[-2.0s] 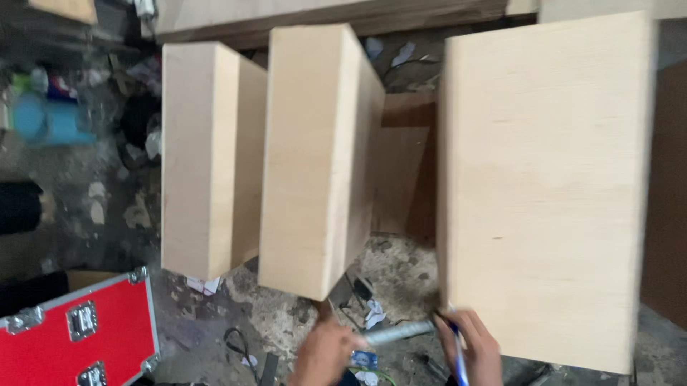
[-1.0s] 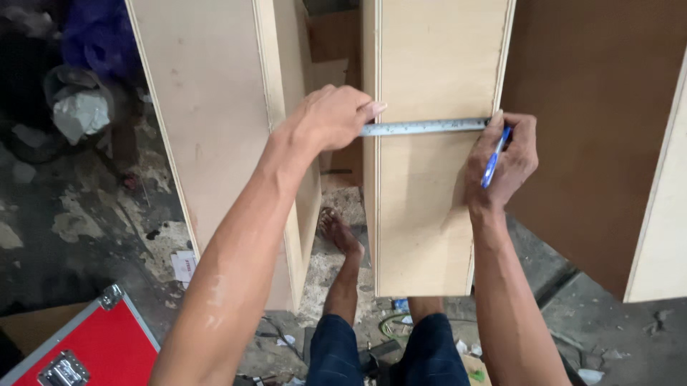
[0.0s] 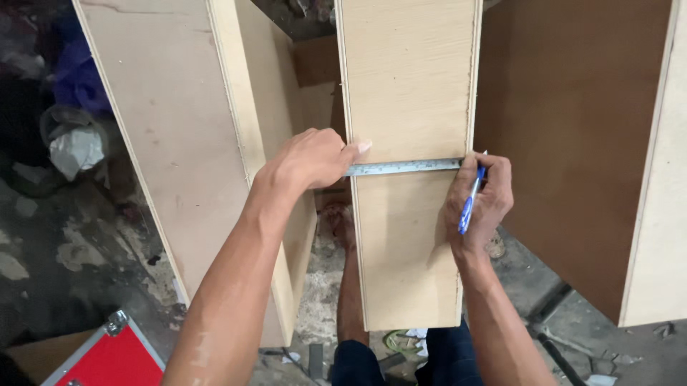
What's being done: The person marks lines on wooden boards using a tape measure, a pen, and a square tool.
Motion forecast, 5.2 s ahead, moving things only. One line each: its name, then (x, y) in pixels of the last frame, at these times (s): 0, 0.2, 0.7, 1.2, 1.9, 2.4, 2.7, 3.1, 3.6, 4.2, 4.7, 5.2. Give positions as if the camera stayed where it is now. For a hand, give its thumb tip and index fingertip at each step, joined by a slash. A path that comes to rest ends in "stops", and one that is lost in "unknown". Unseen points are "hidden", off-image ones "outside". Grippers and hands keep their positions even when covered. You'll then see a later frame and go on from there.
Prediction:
blue and clear ballpoint pen: (471, 199) (471, 198) (472, 199) (474, 196) (474, 197) (475, 196) (474, 196) (474, 196) (475, 196) (476, 197) (552, 195) (488, 171)
left hand: (353, 154)/(334, 187) (362, 150)/(334, 186) (359, 142)/(334, 179) (355, 151)/(336, 178) (353, 153)/(335, 179) (352, 157)/(331, 180) (342, 173)/(320, 174) (315, 172)/(321, 183) (315, 173)/(322, 185) (336, 175)/(331, 190) (370, 170)/(328, 181) (365, 173)/(325, 182)
right hand: (473, 163)/(473, 165) (472, 162)/(472, 165) (472, 160)/(472, 164) (475, 158)/(472, 163) (472, 157)/(471, 163) (475, 157)/(474, 162) (475, 158)/(473, 169) (474, 160)/(472, 168) (474, 159)/(471, 168) (472, 158)/(473, 164) (544, 157)/(519, 146) (425, 172)/(438, 165)

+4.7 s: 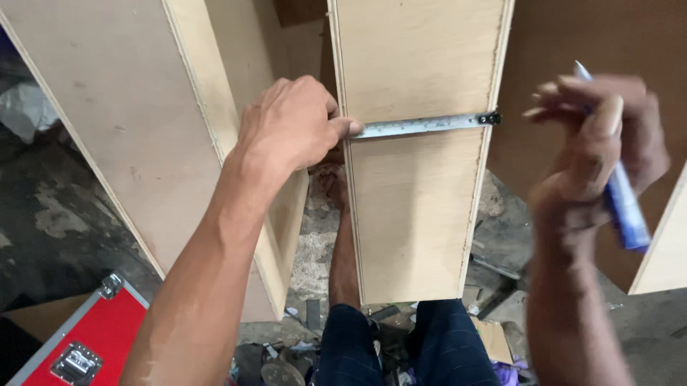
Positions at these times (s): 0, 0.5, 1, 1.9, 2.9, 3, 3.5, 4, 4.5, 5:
tape measure with pale metal blade: (416, 125) (395, 130) stops
blue and clear ballpoint pen: (612, 166) (520, 131) (509, 117) (504, 118) stops
left hand: (366, 130)/(312, 147) (359, 133)/(308, 148) (357, 133)/(310, 148) (359, 132)/(320, 156) (357, 132)/(325, 156) stops
right hand: (612, 114)/(569, 96) (437, 134)/(453, 123) (428, 131)/(439, 113) (424, 126)/(441, 124) (427, 125)/(445, 128) (426, 122)/(443, 121) stops

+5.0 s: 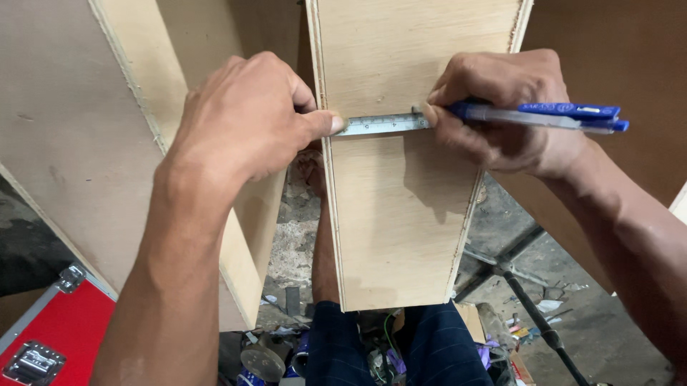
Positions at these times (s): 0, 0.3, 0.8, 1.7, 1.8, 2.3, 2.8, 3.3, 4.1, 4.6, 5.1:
tape measure with pale metal blade: (385, 123) (388, 124) (398, 123) (416, 119) (415, 119) (417, 119) (395, 124) (393, 122) (372, 127) (395, 119) (394, 124)
blue and clear ballpoint pen: (523, 117) (524, 119) (569, 83) (545, 173) (545, 168) (644, 97) (536, 107) (531, 113) (529, 104) (549, 104) (558, 106)
left hand: (339, 125)/(304, 157) (338, 126)/(306, 156) (341, 126)/(308, 155) (336, 122)/(302, 154) (337, 122)/(308, 154) (344, 125)/(297, 153) (345, 127)/(295, 155) (340, 125)/(302, 152) (345, 46)/(275, 119) (346, 120)/(268, 109) (356, 116)/(284, 124)
right hand: (425, 116)/(446, 118) (425, 116)/(446, 119) (444, 99)/(467, 105) (508, 131)/(514, 122) (514, 121)/(520, 115) (598, 70)/(628, 50) (427, 115)/(451, 113) (429, 116)/(453, 115) (451, 82)/(483, 76) (463, 81)/(485, 72) (473, 82)/(486, 83)

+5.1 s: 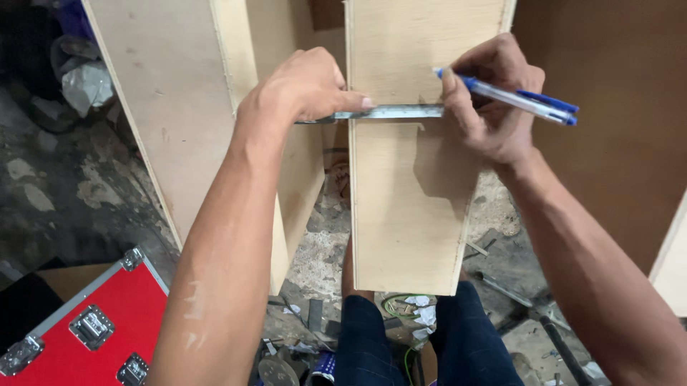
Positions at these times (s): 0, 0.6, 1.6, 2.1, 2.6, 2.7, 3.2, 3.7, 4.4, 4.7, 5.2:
tape measure with pale metal blade: (395, 112) (400, 112) (413, 115) (421, 109) (405, 110) (402, 110) (404, 110) (404, 112) (405, 111) (404, 112) (411, 112)
blue and clear ballpoint pen: (508, 95) (498, 153) (495, 157) (501, 148) stops
left hand: (373, 111)/(319, 109) (371, 115)/(338, 92) (358, 109)/(321, 135) (364, 118)/(333, 131) (384, 81)/(312, 94) (382, 67)/(314, 102) (373, 55)/(323, 116) (367, 56)/(322, 118) (373, 58)/(317, 116) (369, 60)/(313, 119) (368, 87)/(320, 122)
right hand: (444, 77)/(459, 81) (491, 114)/(490, 131) (492, 113)/(485, 130) (495, 106)/(490, 122) (490, 102)/(493, 124) (491, 104)/(495, 126) (488, 102)/(494, 125) stops

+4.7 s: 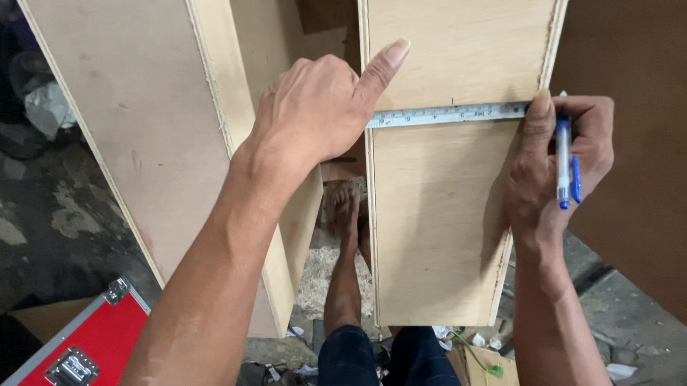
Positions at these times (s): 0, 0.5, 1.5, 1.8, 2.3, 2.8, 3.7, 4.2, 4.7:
tape measure with pale metal blade: (442, 115) (449, 114) (458, 112) (456, 112) (440, 116) (420, 110) (416, 113) (426, 115) (423, 120)
blue and clear ballpoint pen: (562, 154) (563, 157) (572, 154) (661, 140) (580, 92) (548, 107) (547, 108) (568, 106) (565, 109)
left hand: (402, 49)/(328, 129) (394, 85)/(336, 133) (398, 123)/(341, 129) (409, 122)/(338, 127) (401, 124)/(345, 129) (419, 89)/(327, 117) (397, 109)/(323, 126) (388, 117)/(332, 139) (383, 118)/(330, 143)
right hand: (547, 100)/(551, 122) (548, 99)/(550, 121) (543, 101)/(548, 107) (641, 101)/(656, 38) (471, 110)/(486, 102) (469, 112)/(492, 110) (463, 125)/(476, 110) (460, 116)/(483, 114) (457, 118)/(480, 119)

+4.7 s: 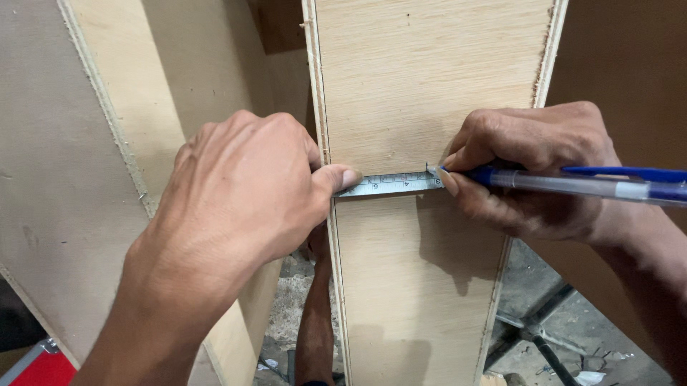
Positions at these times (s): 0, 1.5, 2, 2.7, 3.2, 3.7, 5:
tape measure with pale metal blade: (397, 183) (110, 255) (86, 225) (55, 230) (62, 230) (59, 231) (43, 239)
blue and clear ballpoint pen: (569, 183) hidden (359, 348) (61, 265) (86, 281) (66, 254) (107, 252)
left hand: (350, 178)/(283, 214) (5, 285)/(27, 282) outside outside (9, 232)/(6, 243) (11, 230)/outside (2, 235)/outside

